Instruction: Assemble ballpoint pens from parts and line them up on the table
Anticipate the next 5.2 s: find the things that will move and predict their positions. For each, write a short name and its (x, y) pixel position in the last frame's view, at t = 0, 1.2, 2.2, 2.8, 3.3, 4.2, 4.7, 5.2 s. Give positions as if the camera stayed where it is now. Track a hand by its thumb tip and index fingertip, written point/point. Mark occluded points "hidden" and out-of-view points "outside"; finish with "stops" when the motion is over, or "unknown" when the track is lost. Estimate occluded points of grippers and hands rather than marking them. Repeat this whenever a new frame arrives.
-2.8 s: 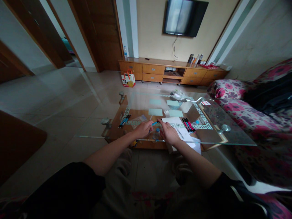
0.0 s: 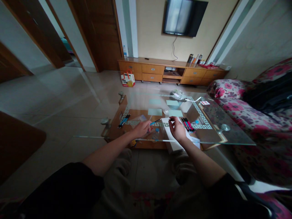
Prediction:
blue pen barrel: (152, 123) (152, 124) (152, 123) (154, 128) stops
black pen grip section: (157, 120) (157, 121) (157, 119) (159, 128) stops
left hand: (150, 125)/(152, 127) (150, 125)/(152, 127) (151, 124)/(153, 126) (153, 128)/(155, 128) stops
right hand: (170, 122)/(170, 118) (176, 126)/(175, 122) (162, 130)/(160, 122) (160, 129)/(160, 128) (159, 131)/(160, 133) (160, 130)/(160, 130) (161, 130)/(160, 129) (160, 131)/(160, 127)

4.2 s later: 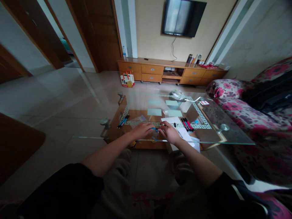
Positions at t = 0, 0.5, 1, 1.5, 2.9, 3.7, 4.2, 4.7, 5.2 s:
black pen grip section: (158, 128) (158, 128) (158, 128) (158, 128) (162, 125) (171, 119) (175, 122) stops
right hand: (159, 130)/(159, 130) (160, 130)/(160, 129) (160, 131)/(160, 127) (160, 130)/(160, 128) (165, 124)/(165, 123) (175, 118)/(174, 118) (177, 121)/(177, 119) (175, 123)/(175, 121) (175, 123)/(175, 120)

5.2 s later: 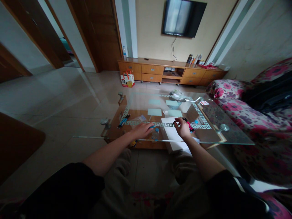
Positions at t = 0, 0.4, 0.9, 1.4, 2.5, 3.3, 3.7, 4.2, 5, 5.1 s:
left hand: (153, 129)/(154, 127) (153, 128)/(154, 125) (153, 128)/(155, 121) (153, 128)/(156, 122) (153, 128)/(156, 124) (152, 128)/(156, 123) (152, 128)/(156, 123) (152, 126)/(156, 120) (153, 128)/(156, 118) (154, 128)/(156, 118)
right hand: (175, 123)/(175, 120) (174, 121)/(176, 115) (159, 131)/(156, 121) (160, 131)/(157, 120) (170, 123)/(169, 118) (171, 126)/(170, 123) (171, 126)/(171, 122) (163, 128)/(161, 122) (157, 134)/(154, 122) (157, 134)/(154, 122)

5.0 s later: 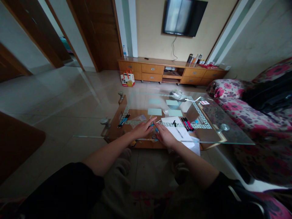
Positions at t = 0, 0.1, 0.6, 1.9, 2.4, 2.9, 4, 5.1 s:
thin pen ink refill: (157, 122) (157, 122) (164, 119) (167, 124) (166, 129) (165, 127) hidden hidden
left hand: (153, 128)/(156, 117) (154, 128)/(156, 118) (153, 127)/(155, 118) (152, 127)/(154, 119) (152, 127)/(154, 119) (152, 126)/(155, 120) (155, 125)/(158, 127) (155, 127)/(156, 127)
right hand: (157, 134)/(154, 122) (157, 134)/(154, 121) (163, 128)/(161, 117) (168, 128)/(165, 125) (169, 131)/(167, 130) (168, 129)/(166, 129) (159, 130)/(158, 127) (161, 132)/(159, 130)

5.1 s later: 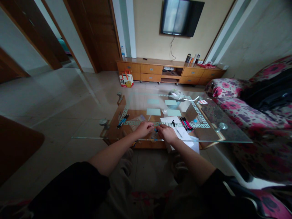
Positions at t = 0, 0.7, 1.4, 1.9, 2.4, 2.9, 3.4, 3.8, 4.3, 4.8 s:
blue pen barrel: (156, 128) (158, 125) (157, 127) (157, 127) (157, 127) (157, 128) (158, 128) (159, 128) (159, 127) (159, 123)
left hand: (154, 127)/(155, 128) (156, 129)/(157, 126) (152, 134)/(151, 124) (151, 134)/(151, 123) (151, 134)/(150, 123) (154, 131)/(157, 126) (153, 130)/(154, 131) (153, 130)/(153, 131) (153, 127)/(154, 128) (152, 122)/(152, 122)
right hand: (160, 132)/(158, 131) (162, 130)/(160, 128) (159, 137)/(164, 139) (159, 137)/(164, 139) (159, 136)/(164, 138) (159, 133)/(157, 128) (159, 132)/(158, 132) (160, 131)/(160, 132) (161, 132)/(160, 128) (161, 127)/(160, 124)

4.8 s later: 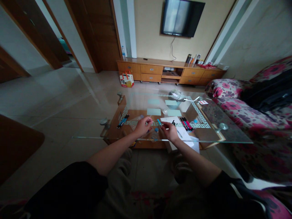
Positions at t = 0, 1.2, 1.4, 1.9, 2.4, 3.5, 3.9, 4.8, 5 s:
left hand: (152, 122)/(153, 122) (153, 121)/(154, 121) (154, 122)/(155, 121) (155, 122)/(156, 121) (157, 128)/(158, 125) (157, 130)/(156, 127) stops
right hand: (162, 127)/(161, 124) (157, 131)/(157, 129) (157, 131)/(157, 129) (158, 130)/(157, 128) (159, 127)/(159, 126) (167, 127)/(167, 122) (167, 129)/(166, 129) (170, 131)/(169, 128) (170, 131)/(169, 128)

